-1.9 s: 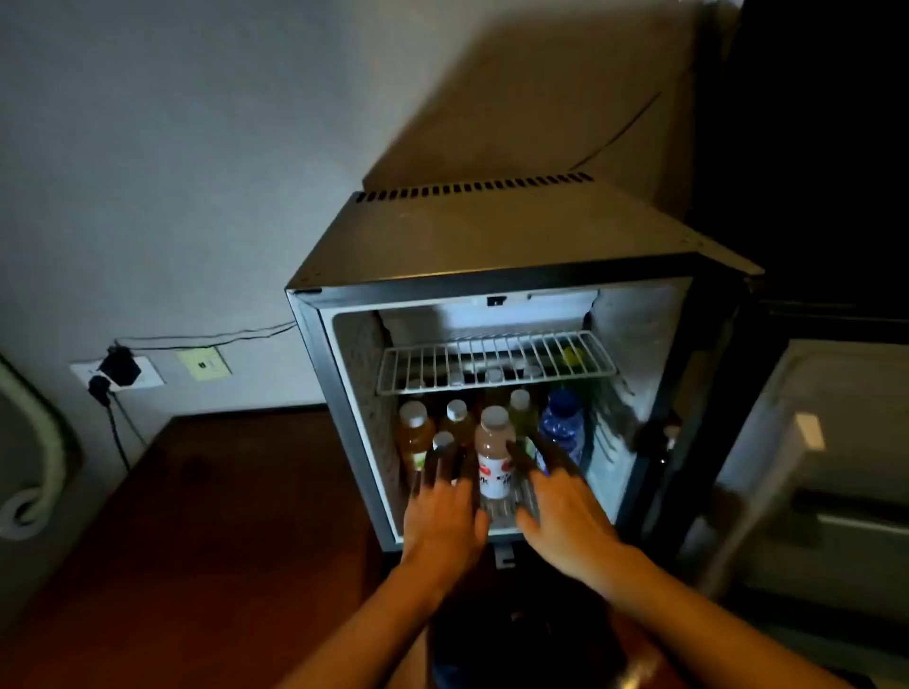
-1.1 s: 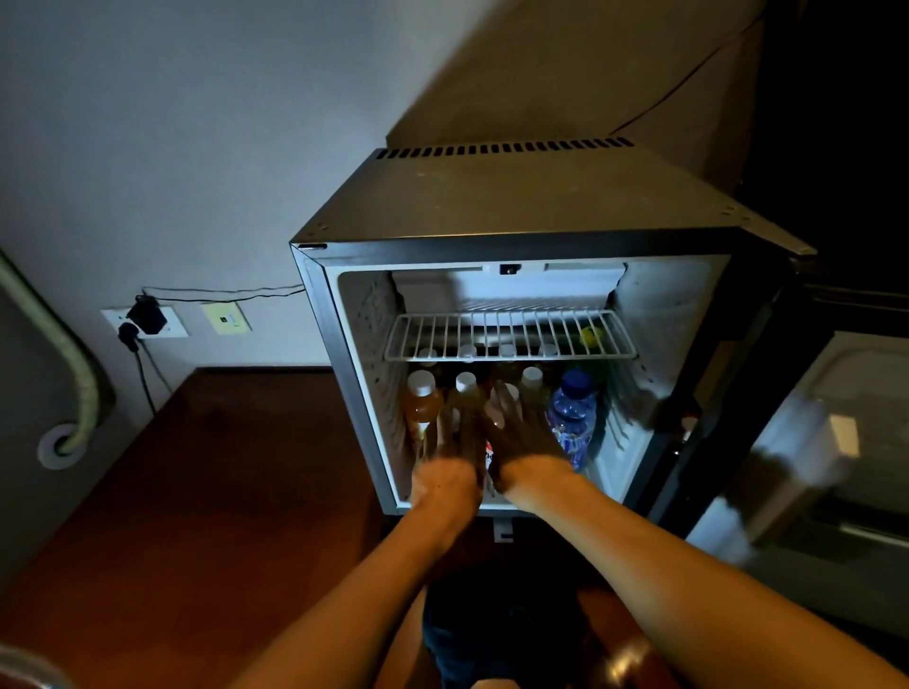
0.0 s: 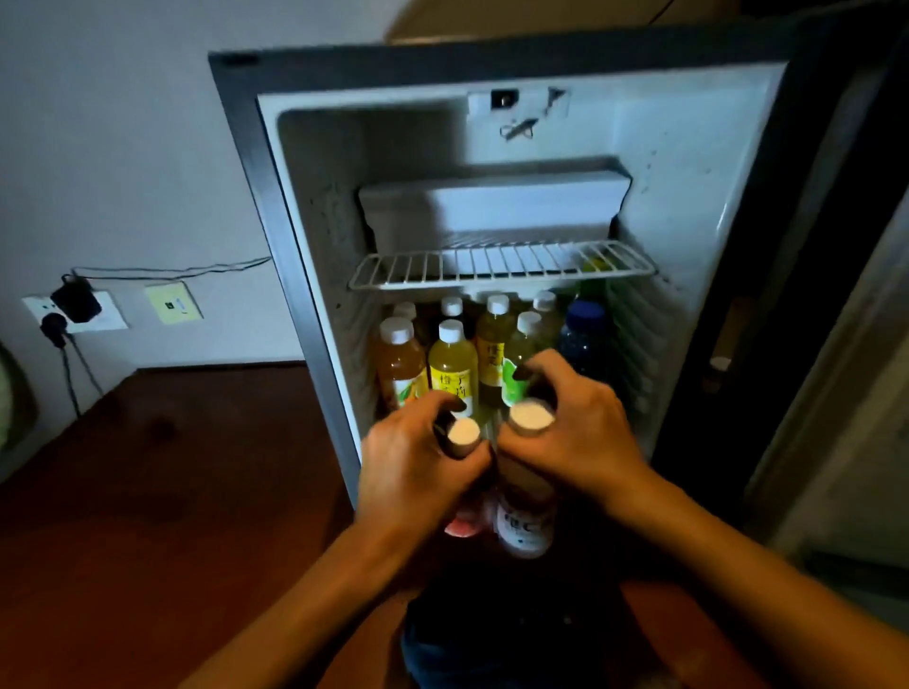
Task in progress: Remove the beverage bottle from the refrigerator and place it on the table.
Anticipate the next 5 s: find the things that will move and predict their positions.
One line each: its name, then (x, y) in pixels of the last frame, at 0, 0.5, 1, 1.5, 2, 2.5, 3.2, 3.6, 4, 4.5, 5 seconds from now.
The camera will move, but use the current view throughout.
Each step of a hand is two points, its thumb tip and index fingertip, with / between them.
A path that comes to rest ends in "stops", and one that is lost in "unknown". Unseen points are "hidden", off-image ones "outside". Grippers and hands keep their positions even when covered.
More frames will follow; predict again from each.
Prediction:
dark red drink bottle with pink label: (466, 494) (400, 554) (216, 561) (108, 519) (70, 504) (74, 501) stops
pale pink vitamin C water bottle: (527, 490) (482, 532) (299, 556) (192, 496) (155, 474) stops
blue bottle with blue cap: (584, 348) (584, 348) (584, 348) (584, 348) (584, 348) (584, 348) (584, 348) (584, 348) (584, 348) (575, 388) (576, 393)
left hand: (493, 437)/(468, 409) (417, 479)/(392, 458) (233, 485)/(202, 454) (112, 453)/(80, 436) (45, 445)/(40, 428) (112, 457)/(86, 416) (383, 459)/(366, 406) (489, 438)/(471, 356) (526, 409)/(509, 337) (522, 399)/(520, 327) (529, 355)/(533, 296)
right hand: (492, 427)/(517, 381) (433, 466)/(448, 402) (206, 513)/(231, 428) (129, 459)/(131, 403) (99, 431)/(90, 406) (158, 480)/(140, 414) (413, 469)/(400, 401) (529, 437)/(507, 360) (553, 392)/(545, 318) (550, 356)/(551, 309) (566, 380)/(567, 346)

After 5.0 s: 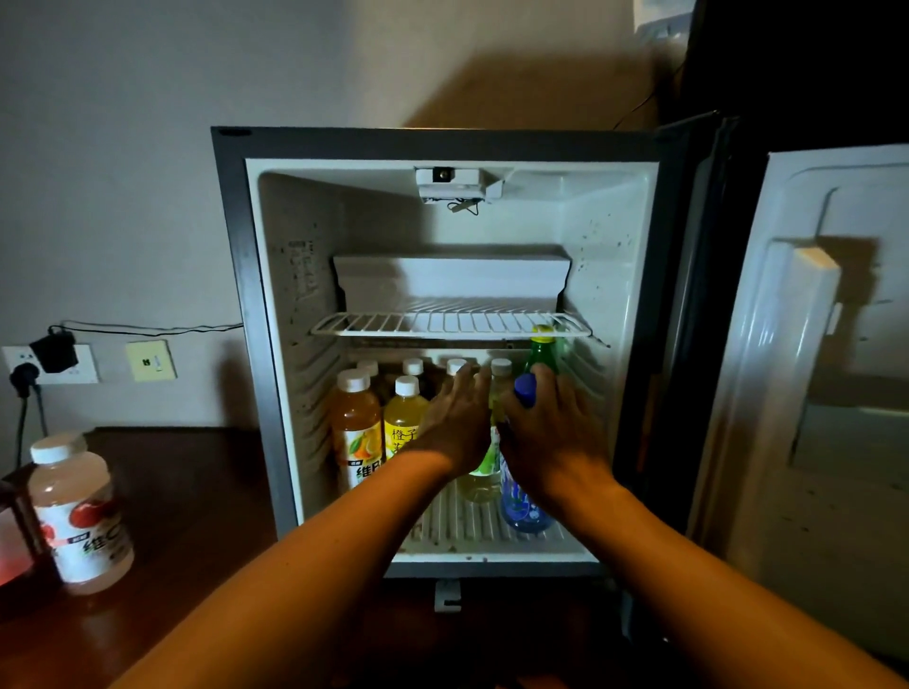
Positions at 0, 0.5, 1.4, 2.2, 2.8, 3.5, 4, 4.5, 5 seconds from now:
clear bottle with green grape label: (483, 448) (484, 463) (364, 552) (83, 626) outside outside outside outside outside
blue bottle with blue cap: (527, 457) (535, 469) (437, 577) (171, 620) outside outside outside outside outside
left hand: (481, 415)/(485, 359) (508, 400)/(490, 373) (408, 455)/(369, 459) (142, 502)/(93, 514) outside outside outside outside outside
right hand: (512, 437)/(514, 405) (514, 396)/(531, 381) (411, 450)/(425, 400) (173, 492)/(189, 448) outside/(10, 502) outside outside outside outside

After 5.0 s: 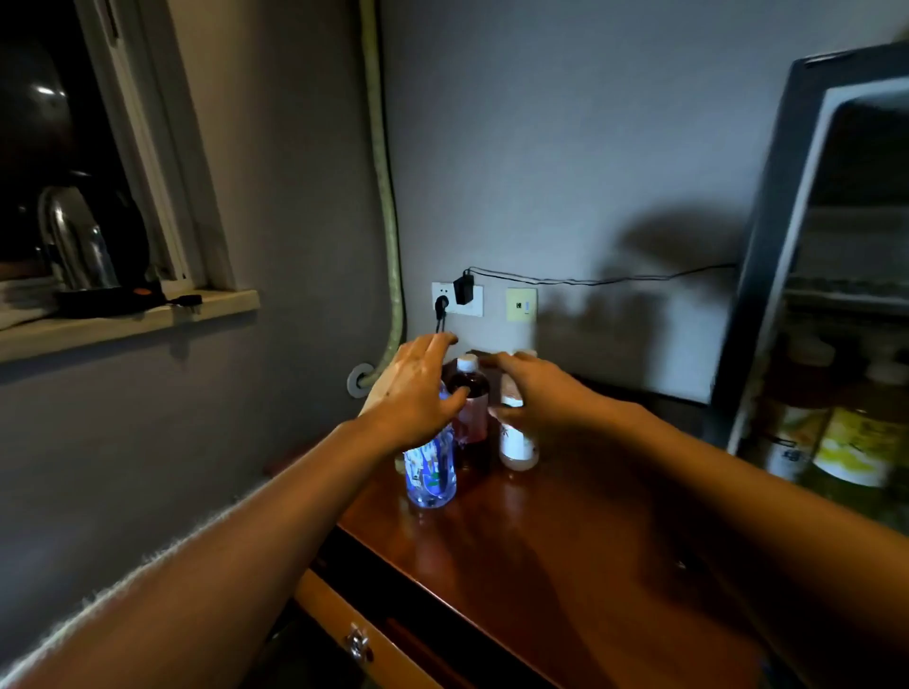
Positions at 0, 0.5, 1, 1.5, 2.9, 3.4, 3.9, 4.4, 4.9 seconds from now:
orange vitamin B water bottle: (795, 412) (795, 412) (795, 412) (795, 412) (844, 443) (812, 550) (685, 520) (571, 480) (497, 447)
yellow drink bottle with white cap: (866, 440) (866, 440) (866, 440) (866, 440) outside (900, 529) (759, 532) (635, 495) (571, 481)
left hand: (471, 386)/(455, 331) (624, 423)/(592, 358) (844, 453)/(812, 404) (894, 472)/(876, 408) outside/(898, 367) (894, 459)/(814, 445) (747, 440)/(677, 424) (607, 413)/(566, 400) (511, 389)/(493, 366)
right hand: (482, 408)/(476, 360) (642, 457)/(644, 391) (850, 479)/(846, 406) outside/(869, 353) outside (893, 442)/outside (739, 451)/(732, 384) (618, 430)/(619, 385) (550, 423)/(553, 392)

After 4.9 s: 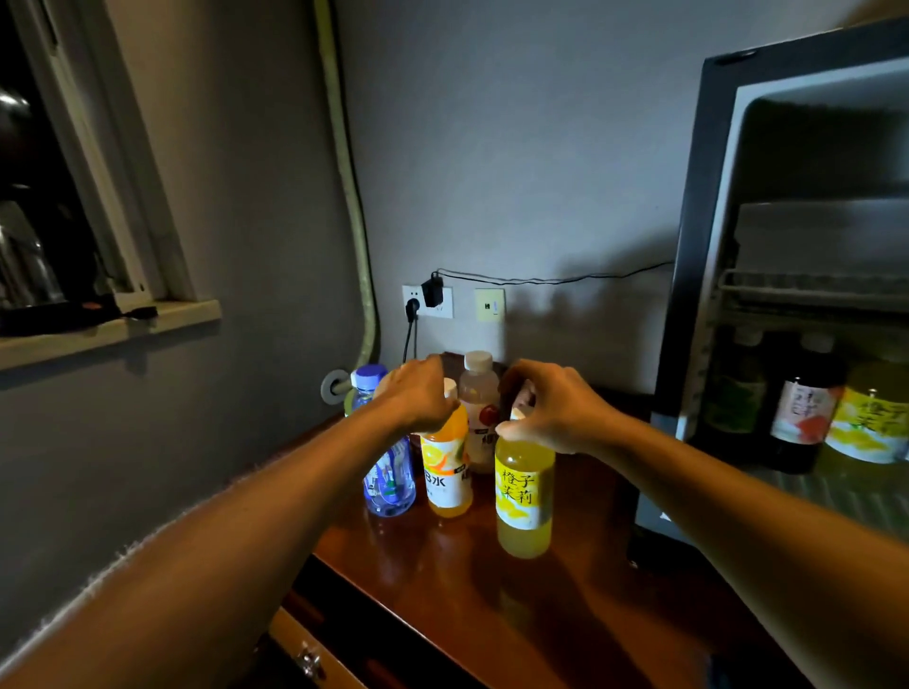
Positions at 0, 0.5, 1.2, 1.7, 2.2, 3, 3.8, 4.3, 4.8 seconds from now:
yellow drink bottle with white cap: (524, 486) (488, 457) (495, 447) stops
left hand: (461, 396)/(444, 373) (429, 397)/(449, 361) (477, 414)/(477, 369) (636, 421)/(603, 350) (834, 468)/(799, 399) outside outside outside outside
right hand: (496, 429)/(498, 398) (465, 406)/(468, 397) (504, 417)/(490, 364) (646, 444)/(638, 367) (868, 484)/(846, 403) outside outside outside outside

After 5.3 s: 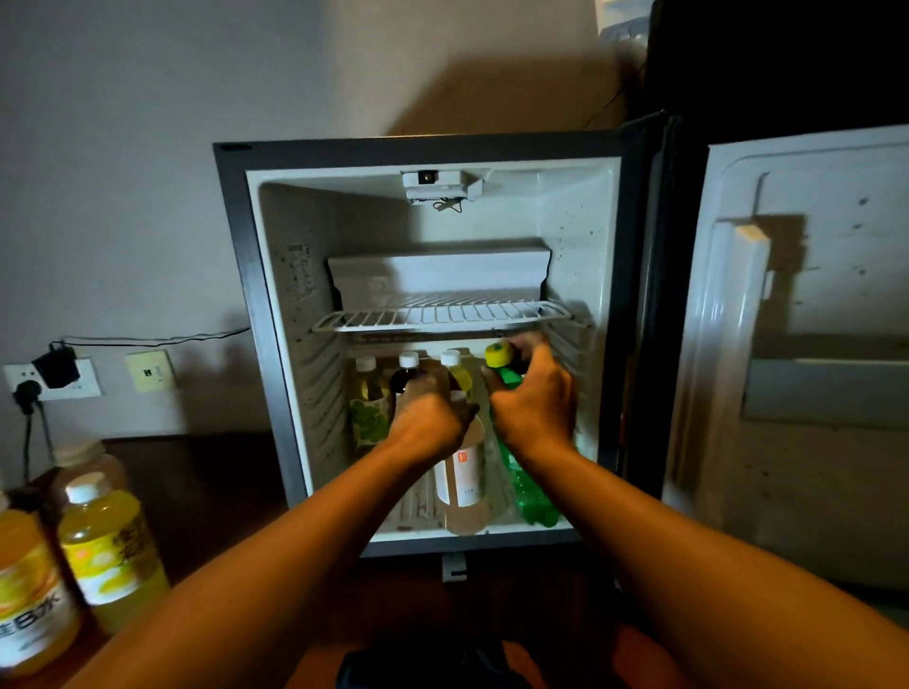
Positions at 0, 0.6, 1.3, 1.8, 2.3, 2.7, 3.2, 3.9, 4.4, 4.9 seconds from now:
pale peach tea bottle: (460, 469) (373, 524) (149, 600) (57, 624) outside outside outside stops
green soda bottle with yellow cap: (521, 438) (444, 490) (250, 525) (192, 550) (126, 570) (85, 572) (83, 560) stops
left hand: (475, 395)/(461, 390) (403, 441)/(377, 423) (192, 494)/(164, 475) (108, 522)/(85, 488) outside/(8, 525) outside (15, 509)/(33, 491) (277, 494)/(240, 425) (393, 473)/(367, 443) (430, 435)/(417, 390)
right hand: (484, 372)/(502, 347) (406, 385)/(450, 366) (206, 422)/(243, 387) (139, 453)/(174, 421) (69, 479)/(99, 442) (33, 483)/(35, 455) (93, 491)/(87, 452) (301, 494)/(328, 402) (428, 461)/(436, 415) (480, 431)/(480, 386)

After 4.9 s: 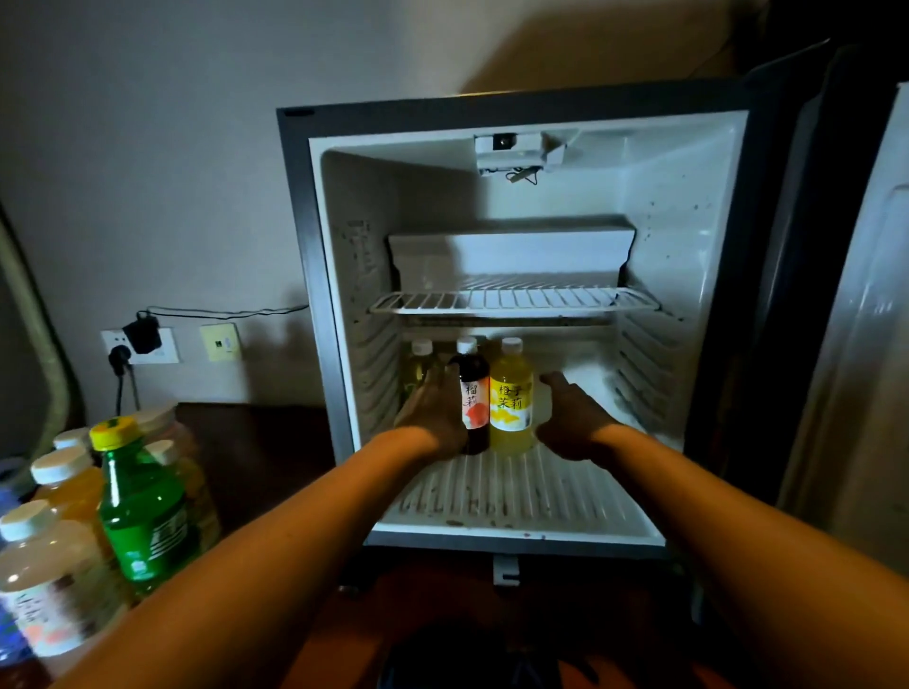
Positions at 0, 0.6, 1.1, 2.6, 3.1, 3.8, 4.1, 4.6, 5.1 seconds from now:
dark red drink bottle with pink label: (470, 398) (469, 401) (477, 404) (366, 507) (226, 566) (79, 638) (77, 636) (89, 613) (121, 578)
yellow drink bottle with white cap: (511, 396) (512, 398) (522, 410) (443, 499) (318, 548) (204, 587) (190, 600) (208, 587) (236, 561)
left hand: (486, 429)/(474, 378) (477, 363)/(463, 335) (486, 364)/(478, 346) (380, 409)/(355, 425) (231, 458)/(218, 463) (96, 552)/(89, 530) (85, 557)/(76, 535) (101, 534)/(81, 522) (126, 508)/(117, 489)
right hand: (540, 428)/(542, 378) (518, 406)/(516, 366) (502, 425)/(512, 382) (401, 474)/(418, 452) (270, 531)/(292, 505) (153, 583)/(182, 546) (136, 601)/(171, 554) (164, 603)/(193, 550) (202, 579)/(219, 534)

